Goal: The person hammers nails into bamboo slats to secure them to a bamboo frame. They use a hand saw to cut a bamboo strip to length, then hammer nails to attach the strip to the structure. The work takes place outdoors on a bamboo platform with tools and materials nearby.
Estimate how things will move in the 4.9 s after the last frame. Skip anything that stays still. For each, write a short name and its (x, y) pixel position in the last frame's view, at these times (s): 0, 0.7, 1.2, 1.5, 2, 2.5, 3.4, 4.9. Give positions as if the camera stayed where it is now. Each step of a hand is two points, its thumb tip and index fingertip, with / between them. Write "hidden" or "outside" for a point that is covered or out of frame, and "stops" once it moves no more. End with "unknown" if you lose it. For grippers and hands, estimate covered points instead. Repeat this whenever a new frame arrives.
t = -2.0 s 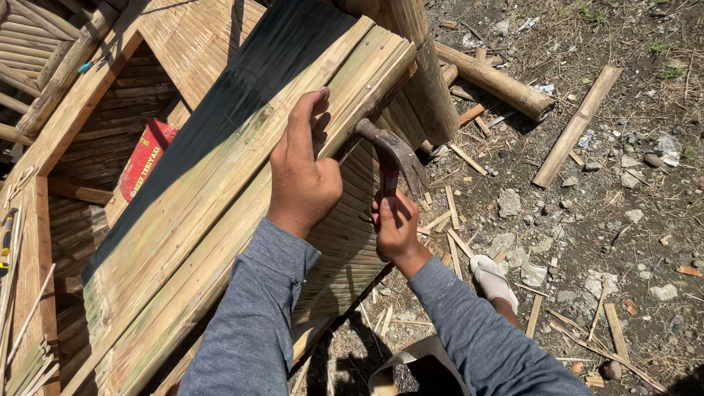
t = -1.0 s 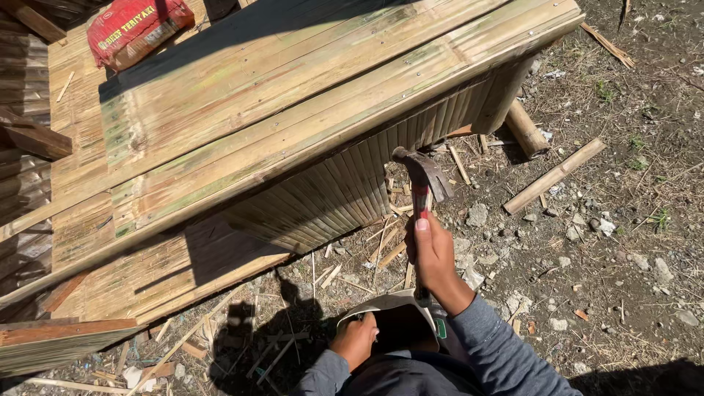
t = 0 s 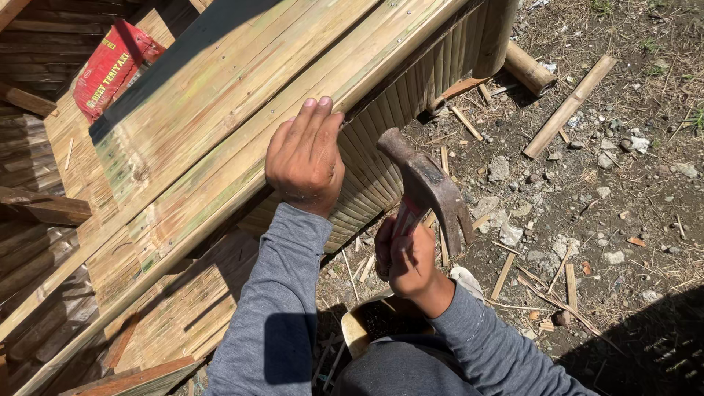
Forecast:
claw hammer with red handle: (415, 204) (410, 190) (395, 192) (406, 153) (380, 165) (434, 207) (315, 290) (256, 284)
small metal nail: hidden hidden hidden hidden hidden hidden (144, 330) (173, 266)
left hand: (327, 120)/(334, 111) (323, 135)/(317, 107) (315, 137)/(316, 115) (313, 134)/(319, 110) (330, 208)/(329, 186) (374, 308)/(375, 305) (148, 300)/(129, 312) (164, 267)/(161, 265)
right hand: (401, 236)/(385, 238) (405, 234)/(389, 237) (387, 233)/(373, 237) (396, 206)/(383, 212) (387, 204)/(383, 202) (396, 206)/(390, 199) (316, 318)/(325, 322) (254, 334)/(271, 321)

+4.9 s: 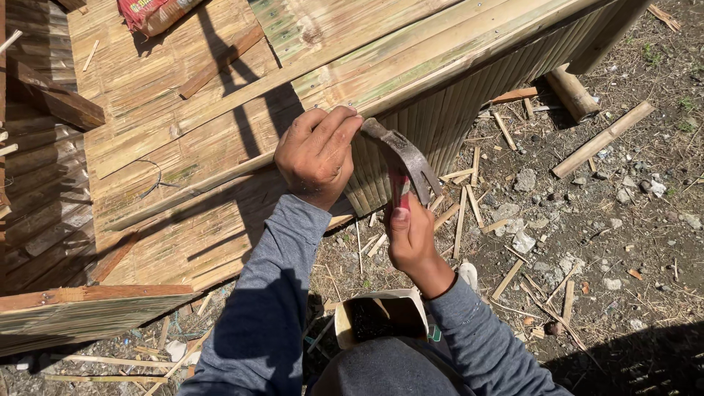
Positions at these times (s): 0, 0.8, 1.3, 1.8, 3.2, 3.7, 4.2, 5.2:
claw hammer with red handle: (400, 181) (392, 179) (443, 268) (425, 218) outside outside outside outside
long narrow bamboo strip: hidden hidden hidden hidden (586, 18) (548, 36) (500, 59) (601, 10)
small metal nail: (361, 128) (347, 122) hidden hidden hidden hidden hidden hidden
left hand: (345, 129)/(356, 121) (324, 133)/(341, 111) (322, 127)/(336, 109) (324, 134)/(336, 114) (489, 86)/(497, 59) (502, 77)/(509, 62) (512, 209)/(512, 210) outside
right hand: (401, 224)/(394, 227) (389, 225)/(390, 211) (409, 234)/(401, 209) (407, 205)/(400, 201) outside outside outside outside

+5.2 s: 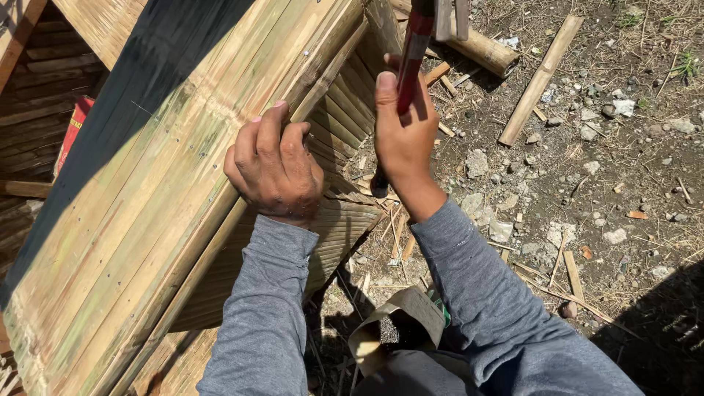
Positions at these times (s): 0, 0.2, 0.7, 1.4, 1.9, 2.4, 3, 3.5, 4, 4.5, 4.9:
claw hammer with red handle: (414, 55) (413, 188) (396, 213) (389, 21) (404, 34) (404, 43) (375, 230) (380, 218) (348, 172) (421, 258) (372, 160)
long narrow bamboo strip: (222, 234) (213, 244) (219, 238) (219, 237) (195, 275) (191, 278) (191, 271) (200, 271) (209, 266) (226, 273) (209, 279)
left hand: (294, 123)/(300, 122) (290, 125)/(293, 123) (294, 128)/(296, 120) (296, 128)/(297, 119) (268, 177)/(273, 154) (262, 173)/(272, 150) (265, 172)/(273, 150) (266, 169)/(272, 148) (267, 176)/(276, 152) (265, 171)/(273, 147) (353, 293)/(357, 280)
right hand: (382, 79)/(382, 69) (410, 214)/(383, 207) (382, 248)/(356, 244) (327, 52)/(361, 13) (334, 62)/(361, 23) (339, 64)/(363, 24) (365, 258)/(345, 245) (356, 231)/(337, 240) (362, 217)/(347, 216) (359, 223)/(357, 220) (363, 191)/(367, 196)

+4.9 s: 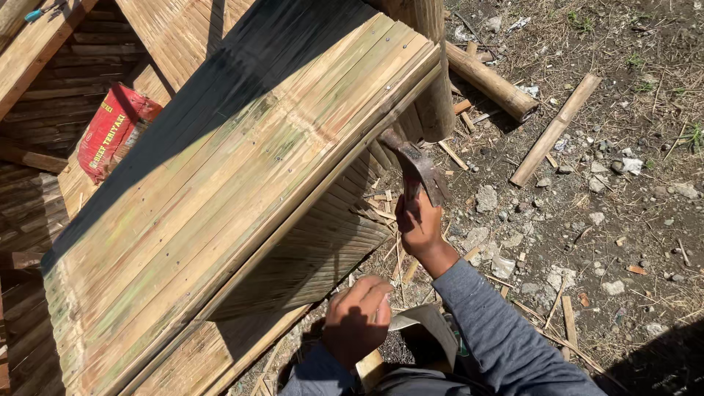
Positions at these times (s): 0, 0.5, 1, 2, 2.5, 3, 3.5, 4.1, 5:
claw hammer with red handle: (411, 181) (396, 335) (345, 369) (314, 344) (297, 341) (294, 325) (311, 335) (289, 311) (315, 331)
long narrow bamboo strip: (248, 267) (248, 267) (248, 267) (278, 179) (277, 183) (250, 198) (242, 209) (249, 219) (225, 245)
left hand: (378, 302)/(383, 290) outside outside (227, 282)/(247, 281) (233, 282)/(246, 281) (235, 279)/(211, 243) (234, 282)/(214, 247) (231, 289)/(211, 250) outside
right hand: (402, 209)/(400, 214) (391, 354)/(385, 359) outside/(313, 387) (299, 377)/(283, 349) (287, 372)/(268, 359) (292, 364)/(275, 358) (299, 376)/(273, 362) (281, 355)/(261, 344) (296, 359)/(290, 340)

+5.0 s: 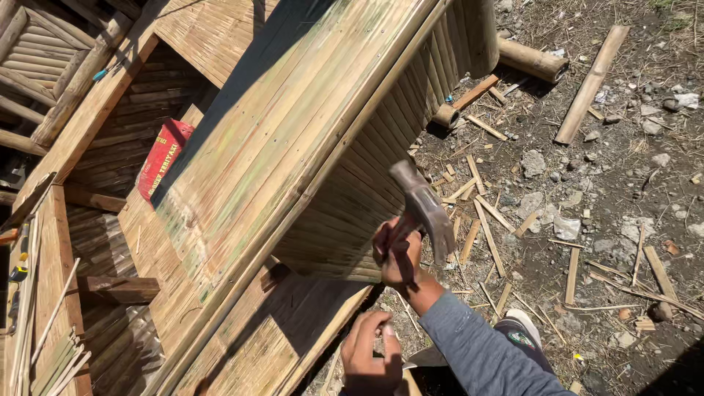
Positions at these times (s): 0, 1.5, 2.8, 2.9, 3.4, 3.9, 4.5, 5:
claw hammer with red handle: (412, 218) (351, 311) (336, 361) (312, 320) (315, 325) (323, 346) (307, 304) (304, 304)
long narrow bamboo strip: (286, 225) (286, 225) (287, 195) (286, 194) (265, 217) (260, 231) (276, 228) (289, 234)
left hand: (388, 327)/(389, 313) outside (246, 276)/(244, 273) (247, 277)/(245, 274) (233, 307)/(209, 295) (229, 320)/(207, 316) (233, 318)/(202, 328) (233, 318)/(200, 332)
right hand: (401, 241)/(386, 240) (351, 347)/(345, 347) (314, 369)/(319, 363) (307, 360)/(312, 359) (308, 358)/(305, 351) (312, 372)/(302, 365) (294, 345)/(297, 339) (301, 337)/(298, 331)

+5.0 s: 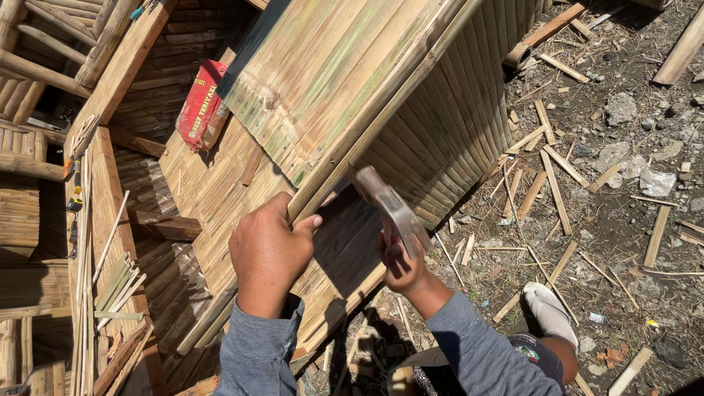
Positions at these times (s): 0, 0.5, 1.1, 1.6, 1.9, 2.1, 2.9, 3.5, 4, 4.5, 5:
claw hammer with red handle: (394, 220) (455, 298) (480, 234) (447, 207) (406, 178) (388, 195) (375, 227) (524, 155) (694, 187) (547, 265) (450, 260)
long narrow bamboo strip: (341, 173) (349, 174) (370, 156) (366, 153) (354, 160) (354, 164) (351, 165) (352, 160) (301, 221) stops
left hand: (322, 221)/(287, 233) (323, 223)/(296, 207) (327, 210)/(309, 219) (321, 211)/(304, 218) (318, 207)/(304, 213) (324, 208)/(310, 212) (320, 206)/(307, 211) (309, 209)/(286, 207) (531, 354)/(533, 349) (497, 373)/(493, 365) (363, 311)/(363, 294)
right hand: (394, 255)/(383, 251) (426, 279)/(422, 272) (469, 277)/(446, 269) (437, 251)/(425, 257) (419, 237)/(433, 203) (396, 263)/(414, 215) (366, 286)/(386, 242) (575, 222)/(538, 139) (681, 242)/outside (551, 319)/(554, 280) (459, 301)/(451, 281)

